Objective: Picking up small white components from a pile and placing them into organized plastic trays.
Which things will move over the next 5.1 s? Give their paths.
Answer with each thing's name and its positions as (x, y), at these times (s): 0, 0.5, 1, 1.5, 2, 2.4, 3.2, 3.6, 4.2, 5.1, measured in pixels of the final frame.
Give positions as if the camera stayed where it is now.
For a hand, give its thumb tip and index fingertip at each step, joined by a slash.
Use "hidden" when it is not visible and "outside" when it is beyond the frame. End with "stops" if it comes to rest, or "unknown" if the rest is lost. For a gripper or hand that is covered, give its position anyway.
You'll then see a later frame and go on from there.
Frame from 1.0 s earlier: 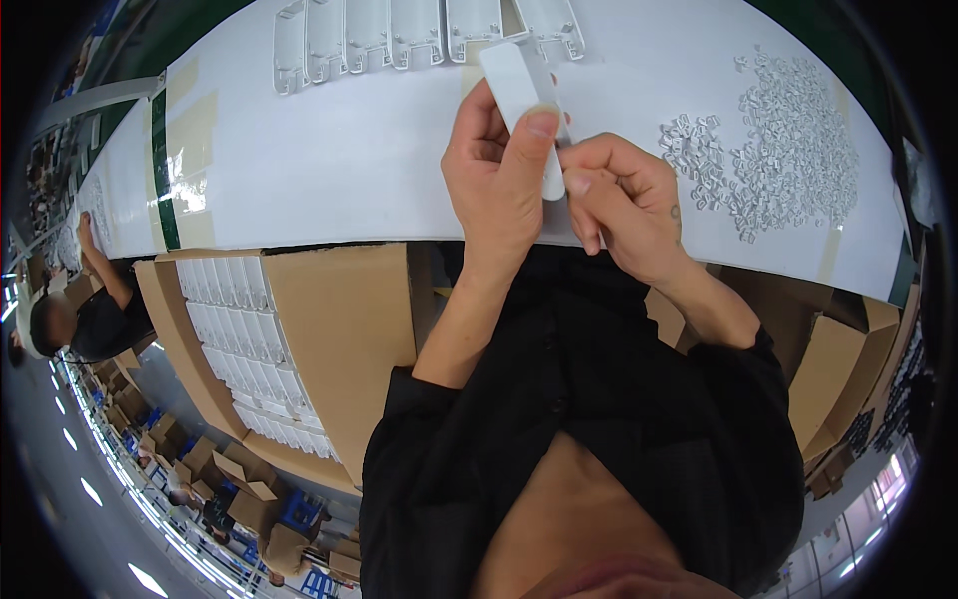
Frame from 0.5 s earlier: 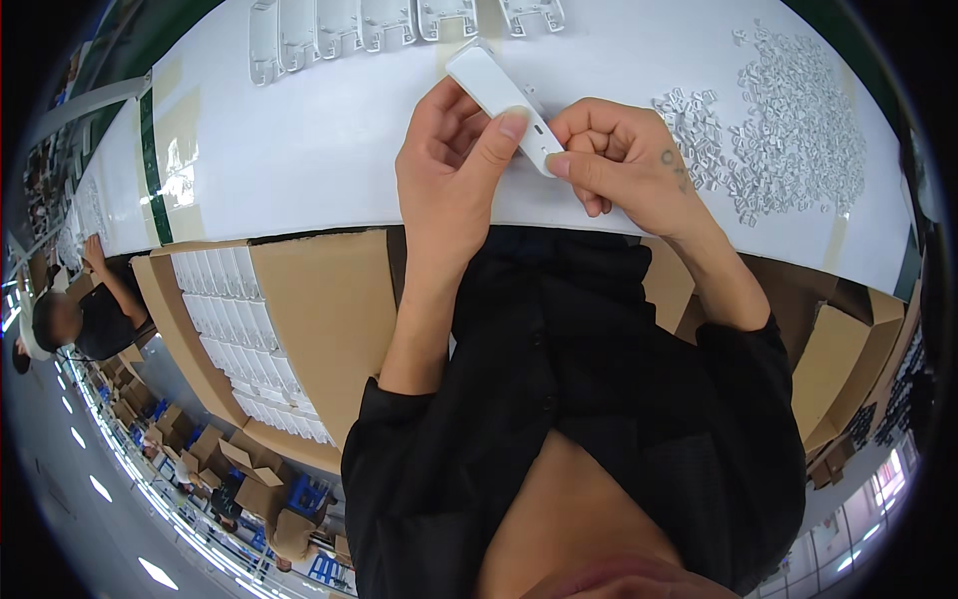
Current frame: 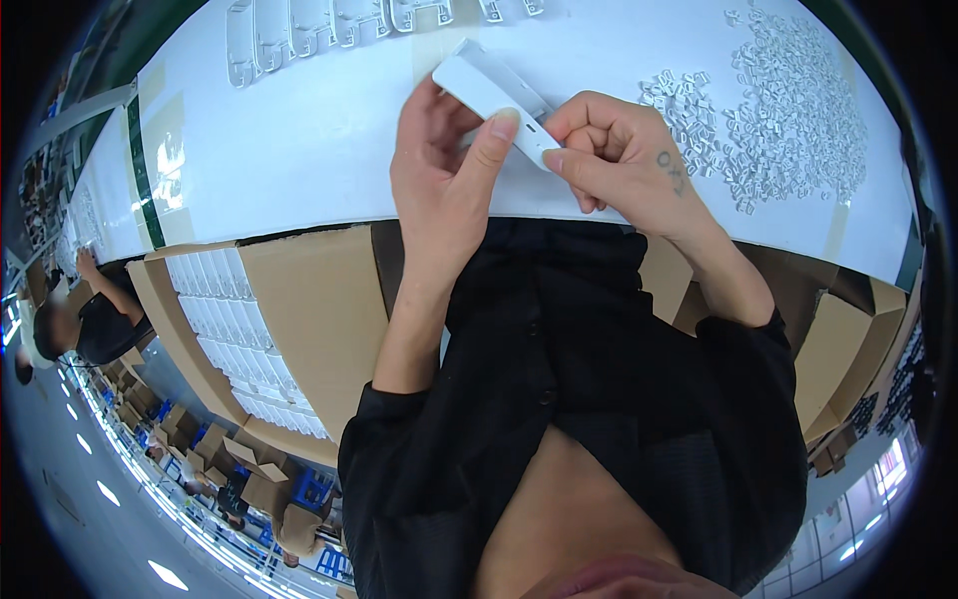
white plastic housing: (498, 105) (535, 135) (568, 143) (567, 143) (563, 144) (526, 165) (348, 180) (359, 174) (374, 161) (285, 155)
small white plastic clip: hidden (509, 75) (509, 75) (509, 75) (509, 75) hidden hidden hidden (349, 126) (246, 151)
left hand: (502, 124)/(453, 78) (535, 178)/(545, 151) (550, 150)/(529, 163) (539, 157)/(522, 166) (532, 170)/(551, 166) (513, 177)/(523, 169) (318, 177)/(361, 143) (326, 183)/(354, 143) (369, 182)/(366, 128) (303, 164)/(299, 110)
right hand: (555, 169)/(549, 157) (590, 176)/(580, 162) (589, 175)/(587, 164) (581, 166)/(587, 164) (575, 172)/(577, 154) (585, 184)/(583, 173) (511, 84)/(512, 77) (516, 76)/(516, 71) (373, 115)/(381, 128) (264, 143)/(274, 148)

